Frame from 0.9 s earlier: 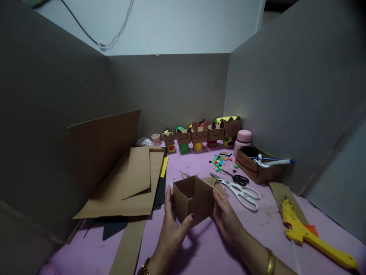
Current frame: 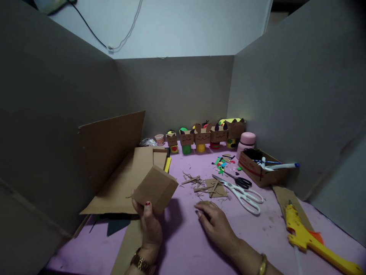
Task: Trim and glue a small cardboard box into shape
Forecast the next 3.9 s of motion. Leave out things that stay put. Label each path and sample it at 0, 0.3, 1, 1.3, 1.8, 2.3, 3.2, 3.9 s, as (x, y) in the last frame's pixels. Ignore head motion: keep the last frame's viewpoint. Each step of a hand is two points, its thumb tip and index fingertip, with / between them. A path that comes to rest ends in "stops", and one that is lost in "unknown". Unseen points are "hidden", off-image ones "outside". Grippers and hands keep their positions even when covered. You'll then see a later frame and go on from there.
small open cardboard box: (172, 196) (164, 194) (169, 195) (155, 194) (154, 193) (153, 192) (154, 186) (174, 193)
right hand: (200, 211)/(193, 208) (192, 254)/(183, 218) (192, 242)/(188, 218) (191, 249)/(185, 219) (173, 204)/(167, 190) (185, 195)/(183, 183) (207, 249)/(205, 250) (210, 209)/(206, 196)

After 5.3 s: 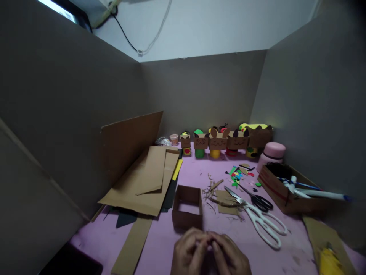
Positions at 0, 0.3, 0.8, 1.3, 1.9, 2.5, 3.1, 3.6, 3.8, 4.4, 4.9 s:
small open cardboard box: (188, 208) (188, 208) (188, 208) (188, 208) (188, 208) (188, 208) (186, 193) (199, 186) (194, 187) (219, 218) (218, 223)
left hand: (207, 241)/(213, 244) (208, 233)/(214, 232) (213, 244)/(216, 261) (218, 256)/(222, 240) (221, 261)/(229, 248) (217, 258)/(225, 268) (182, 206)/(162, 177) (206, 203)/(181, 174) (199, 199)/(172, 179) (201, 224)/(188, 196) (211, 236)/(190, 198)

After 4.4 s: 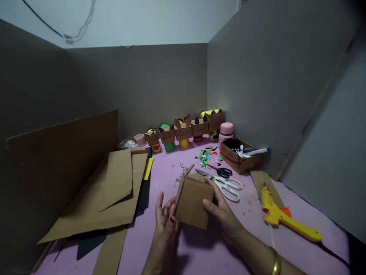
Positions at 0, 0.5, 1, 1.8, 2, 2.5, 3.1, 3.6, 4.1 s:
small open cardboard box: (194, 202) (193, 207) (188, 206) (189, 216) (189, 213) (187, 202) (191, 212) (192, 209) (185, 209)
left hand: (174, 214)/(162, 194) (184, 220)/(163, 195) (191, 231)/(159, 215) (188, 233)/(163, 220) (182, 229)/(170, 223) (191, 228)/(169, 209) (182, 224)/(172, 194) (180, 219)/(171, 193) (171, 221)/(166, 192)
right hand: (203, 199)/(205, 179) (208, 205)/(204, 179) (202, 214)/(208, 179) (214, 200)/(200, 181) (213, 200)/(201, 180) (202, 221)/(206, 178) (206, 210)/(198, 182) (204, 206)/(199, 184) (200, 221)/(195, 184)

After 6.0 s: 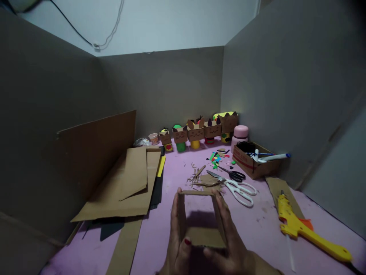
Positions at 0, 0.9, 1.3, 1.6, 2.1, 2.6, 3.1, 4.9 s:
small open cardboard box: (201, 222) (180, 195) stops
left hand: (186, 234)/(176, 195) (154, 194)/(164, 181) (159, 196)/(170, 183) unknown
right hand: (205, 251)/(218, 199) (196, 185)/(193, 173) (194, 182)/(190, 172) (196, 179)/(188, 173) (205, 177)/(200, 174) outside/(259, 269) outside unknown

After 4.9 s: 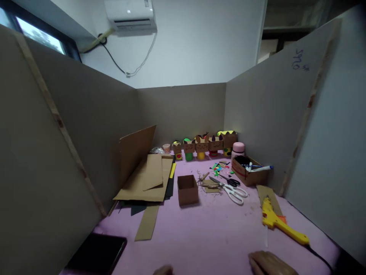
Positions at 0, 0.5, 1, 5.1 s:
long taped cardboard sheet: (153, 172) (153, 172) (153, 172) (202, 211)

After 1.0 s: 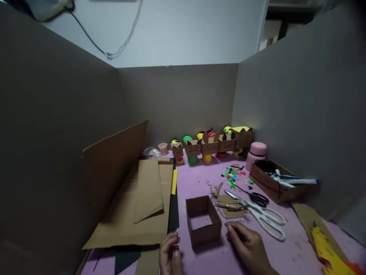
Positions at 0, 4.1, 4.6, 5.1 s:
long taped cardboard sheet: (149, 190) (225, 249) (222, 247) (220, 256)
left hand: (173, 248)/(175, 241) (186, 192)/(188, 187) (191, 192)/(191, 189) (194, 192)/(196, 193)
right hand: (228, 227)/(224, 230) (226, 232)/(215, 226) (225, 229)/(225, 229) unknown

